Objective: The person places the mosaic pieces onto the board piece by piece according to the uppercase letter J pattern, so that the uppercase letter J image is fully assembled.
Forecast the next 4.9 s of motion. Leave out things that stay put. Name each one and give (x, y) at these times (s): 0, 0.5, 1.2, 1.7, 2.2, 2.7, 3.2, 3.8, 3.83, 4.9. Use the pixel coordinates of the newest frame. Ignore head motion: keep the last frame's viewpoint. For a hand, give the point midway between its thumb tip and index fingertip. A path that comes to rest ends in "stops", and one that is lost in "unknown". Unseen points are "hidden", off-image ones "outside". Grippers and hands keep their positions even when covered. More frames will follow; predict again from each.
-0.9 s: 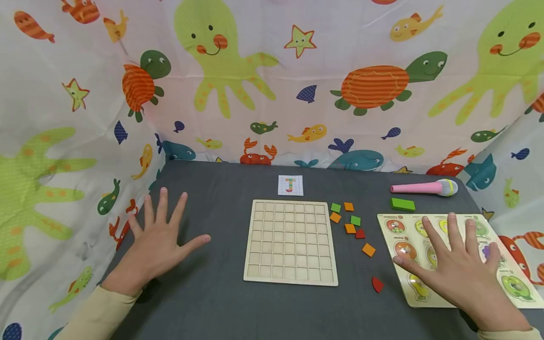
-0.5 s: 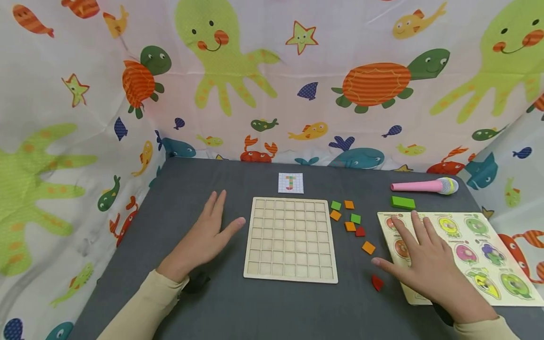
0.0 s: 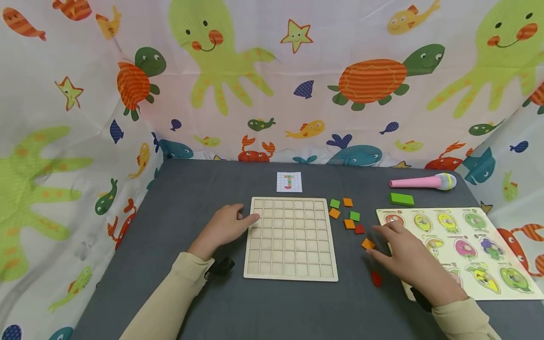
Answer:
orange square mosaic tile: (368, 244) (367, 245) (366, 243) (337, 229) (286, 217) (279, 213) stops
right hand: (368, 241) (366, 247) (365, 245) (336, 231) (287, 217) (280, 213) (279, 213) (279, 212) (279, 212) (344, 223)

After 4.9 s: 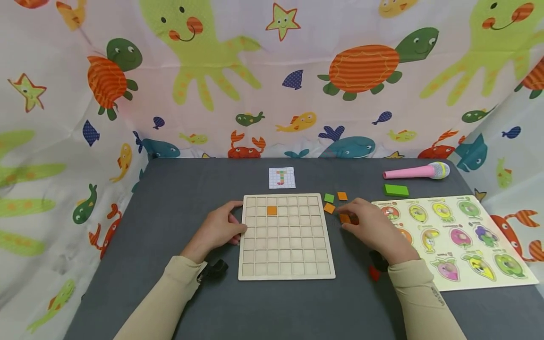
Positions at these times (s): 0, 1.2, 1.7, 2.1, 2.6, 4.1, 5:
orange square mosaic tile: (344, 218) (343, 218) (335, 219) (307, 211) (292, 209) stops
right hand: (340, 218) (344, 218) (334, 219) (309, 211) (294, 209) (294, 211) (343, 207)

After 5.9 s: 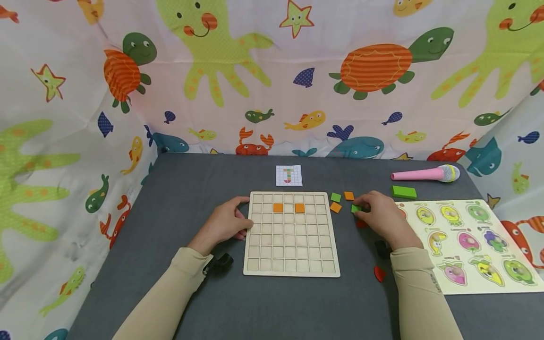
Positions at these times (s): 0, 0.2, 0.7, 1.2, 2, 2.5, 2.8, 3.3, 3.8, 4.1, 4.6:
green square mosaic tile: (355, 209) (355, 209) (322, 209) (289, 206) stops
right hand: (354, 208) (353, 208) (322, 207) (289, 207) (288, 208) (288, 208) (293, 204) (320, 198) (354, 195) (352, 195) (351, 199)

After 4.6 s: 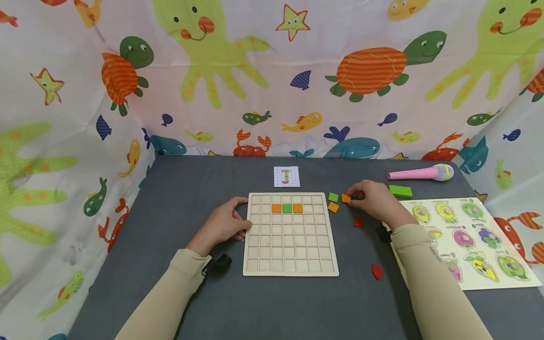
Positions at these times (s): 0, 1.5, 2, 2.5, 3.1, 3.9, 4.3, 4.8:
orange square mosaic tile: (346, 198) (287, 218) stops
right hand: (348, 199) (291, 219) (290, 219) (291, 219) (293, 218) (338, 198) stops

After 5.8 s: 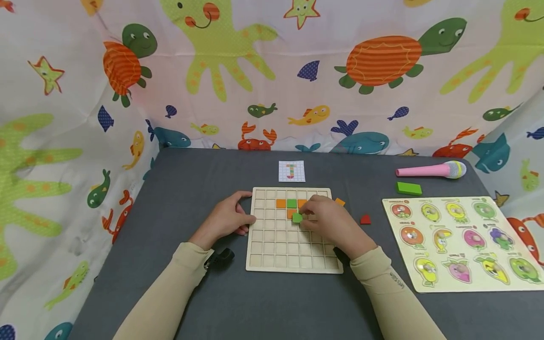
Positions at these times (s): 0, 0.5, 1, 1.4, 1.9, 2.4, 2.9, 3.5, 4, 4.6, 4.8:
orange square mosaic tile: (340, 202) (340, 202) (340, 202) (340, 202) (340, 202) (340, 202) (339, 202) (340, 203) (318, 216) (294, 234) (293, 235)
right hand: (303, 219) (299, 224) (298, 225) (299, 225) (306, 216) (334, 203) (341, 203) (343, 203) (322, 217) (299, 235) (299, 235)

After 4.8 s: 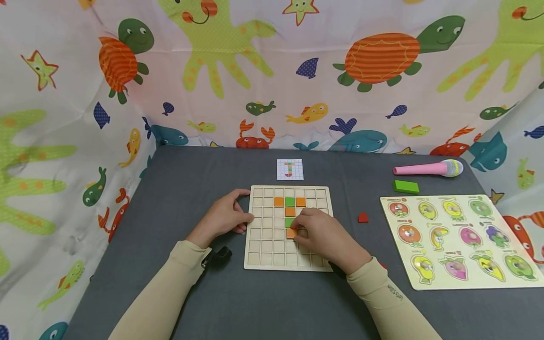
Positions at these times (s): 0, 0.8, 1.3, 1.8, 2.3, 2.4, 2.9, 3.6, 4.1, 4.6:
right hand: (297, 233) (297, 234) (297, 233) (323, 233) (367, 250) (372, 254) (385, 272) (374, 267) (380, 271) (366, 262)

